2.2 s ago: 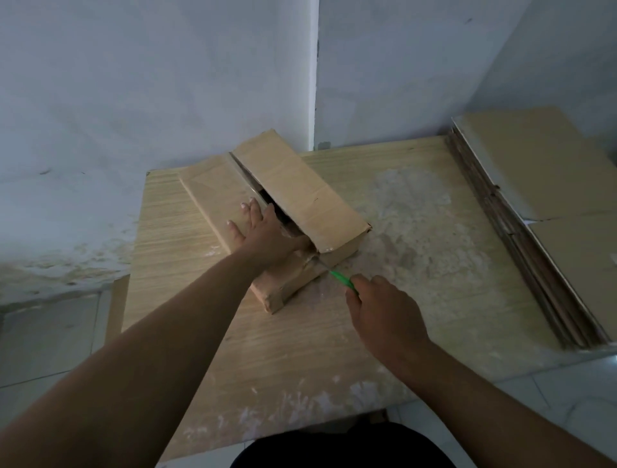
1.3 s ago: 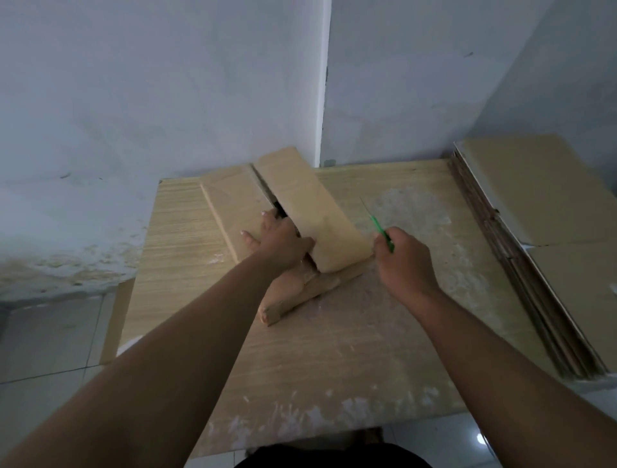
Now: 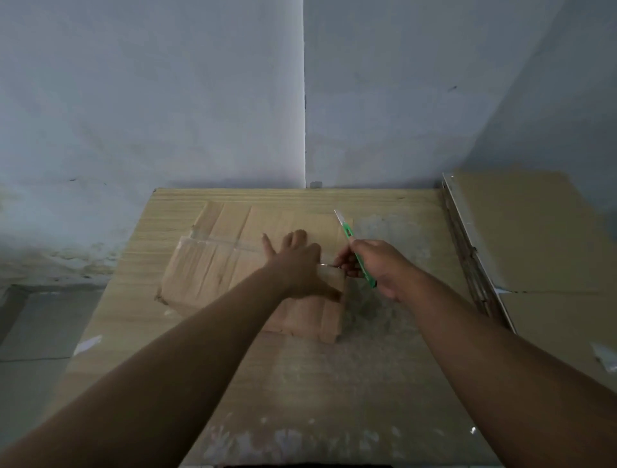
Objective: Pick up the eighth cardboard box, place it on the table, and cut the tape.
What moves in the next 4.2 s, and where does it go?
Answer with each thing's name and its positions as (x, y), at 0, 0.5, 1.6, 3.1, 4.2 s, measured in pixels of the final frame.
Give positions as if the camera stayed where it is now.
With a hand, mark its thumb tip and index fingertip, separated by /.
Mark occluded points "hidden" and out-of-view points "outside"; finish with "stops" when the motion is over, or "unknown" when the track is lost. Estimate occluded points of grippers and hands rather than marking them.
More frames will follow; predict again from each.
cardboard box with green print and a stain: (255, 270) (272, 267) (291, 265) (286, 261) (261, 262)
green utility knife: (357, 251) (375, 293) (400, 303) (424, 306) (382, 342)
left hand: (341, 299)/(316, 259) (325, 311)/(327, 271) (324, 317)/(325, 284) (328, 291)/(322, 269) (246, 317)/(230, 297)
right hand: (352, 242)/(340, 259) (370, 290)/(379, 312) (399, 304)/(424, 317) (421, 309)/(429, 320) (346, 224)/(352, 227)

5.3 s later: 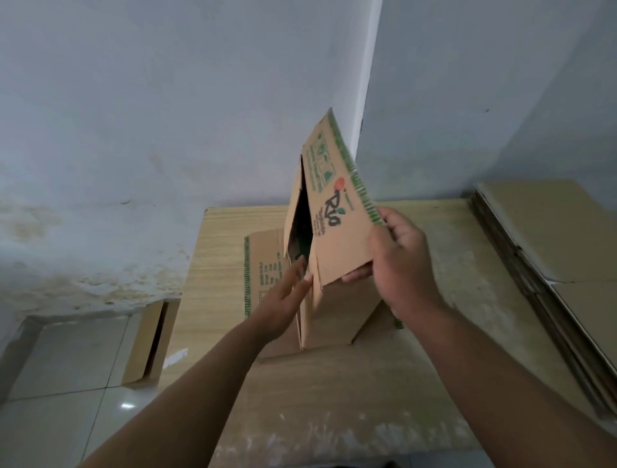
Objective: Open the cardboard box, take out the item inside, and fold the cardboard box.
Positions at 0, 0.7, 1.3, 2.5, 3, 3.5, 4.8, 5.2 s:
cardboard box with green print and a stain: (326, 261) (301, 260) (313, 265) (319, 258) (319, 256) (322, 252) (322, 299) (317, 313)
left hand: (312, 273)/(308, 255) (262, 266)/(243, 284) (321, 178)/(300, 190) (303, 186)/(311, 193) (325, 221)/(313, 201) (314, 192)/(306, 189) (287, 310)/(271, 287) (283, 327)/(266, 301)
right hand: (377, 228)/(359, 215) (322, 220)/(314, 206) (361, 187)/(322, 216) (335, 226)/(325, 202) (336, 210)/(332, 212) (382, 245)/(383, 226) (368, 294)/(379, 260) (340, 310)/(351, 290)

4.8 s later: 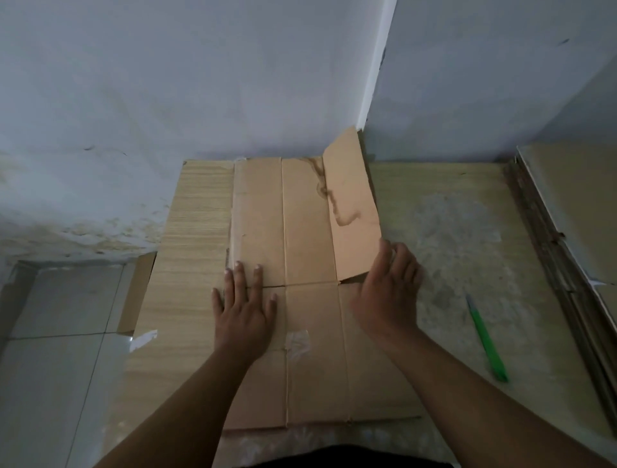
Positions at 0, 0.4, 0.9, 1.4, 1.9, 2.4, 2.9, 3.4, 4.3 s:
cardboard box with green print and a stain: (313, 285) (304, 299) (302, 294) (295, 306) (293, 293) (294, 286) (295, 288) (288, 306) (367, 334)
left hand: (272, 294)/(255, 264) (266, 313)/(248, 281) (280, 326)/(269, 285) (277, 318)/(265, 278) (284, 281)/(273, 244) (286, 273)/(274, 234) (280, 266)/(271, 233) (269, 307)/(263, 273) (264, 295)/(259, 289)
right hand: (367, 285)/(386, 245) (334, 297)/(349, 271) (339, 291)/(356, 264) (318, 337)/(335, 303) (321, 247)/(334, 222) (308, 192)/(328, 175) (328, 226)/(339, 208) (325, 333)/(334, 300) (424, 289)/(425, 292)

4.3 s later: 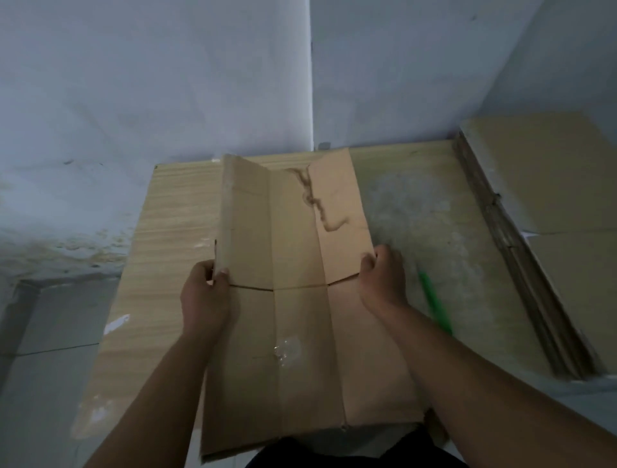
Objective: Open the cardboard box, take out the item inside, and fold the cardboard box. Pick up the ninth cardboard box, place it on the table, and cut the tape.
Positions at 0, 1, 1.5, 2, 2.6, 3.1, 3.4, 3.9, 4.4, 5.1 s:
cardboard box with green print and a stain: (301, 289) outside outside outside (575, 224) stops
plain taped cardboard box: (133, 296) (133, 296) (133, 296) (133, 296) (133, 296) (133, 296) (133, 296) (133, 296) (133, 296) (151, 298)
left hand: (219, 270)/(217, 267) (531, 209)/(519, 211) (534, 233)/(485, 209) (549, 231)/(493, 213) (363, 239)/(358, 252) (131, 272)/(135, 285) (51, 288)/(56, 299) (4, 301)/(16, 297) (93, 330)/(96, 322) (134, 331)/(128, 327)
right hand: (368, 254)/(373, 258) outside outside outside (401, 227)/(403, 219) (177, 258)/(191, 267) (97, 254)/(111, 263) (63, 289)/(88, 282) (128, 327)/(142, 311) (154, 322)/(176, 308)

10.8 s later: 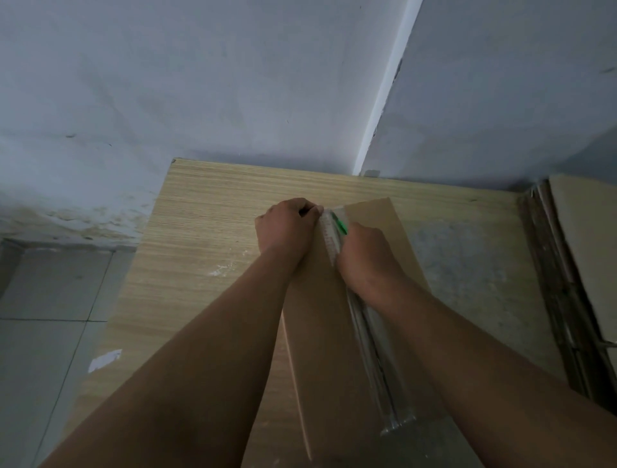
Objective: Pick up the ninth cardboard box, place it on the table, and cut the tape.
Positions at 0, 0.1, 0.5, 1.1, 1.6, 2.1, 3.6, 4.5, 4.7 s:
green utility knife: (340, 227) (345, 251) (359, 290) (379, 349) (420, 433) (416, 439) (434, 449) (436, 426) (417, 454)
plain taped cardboard box: (352, 318) (351, 319) (354, 318) (360, 319) (373, 317) (375, 328) (371, 329) (365, 323) (364, 323)
left hand: (317, 204)/(314, 212) (316, 203)/(314, 212) (322, 250)/(317, 223) (337, 333)/(323, 291) (340, 321)/(328, 282) (374, 379)/(383, 339) (363, 416)/(385, 365) (386, 389)/(361, 297) (395, 391)/(354, 288)
right hand: (353, 243)/(350, 242) (360, 264)/(355, 265) (368, 307)/(372, 305) (398, 354)/(392, 341) (434, 456)/(432, 465) (427, 460)/(420, 458) (435, 446)/outside (445, 440)/(439, 466) outside/(430, 443)

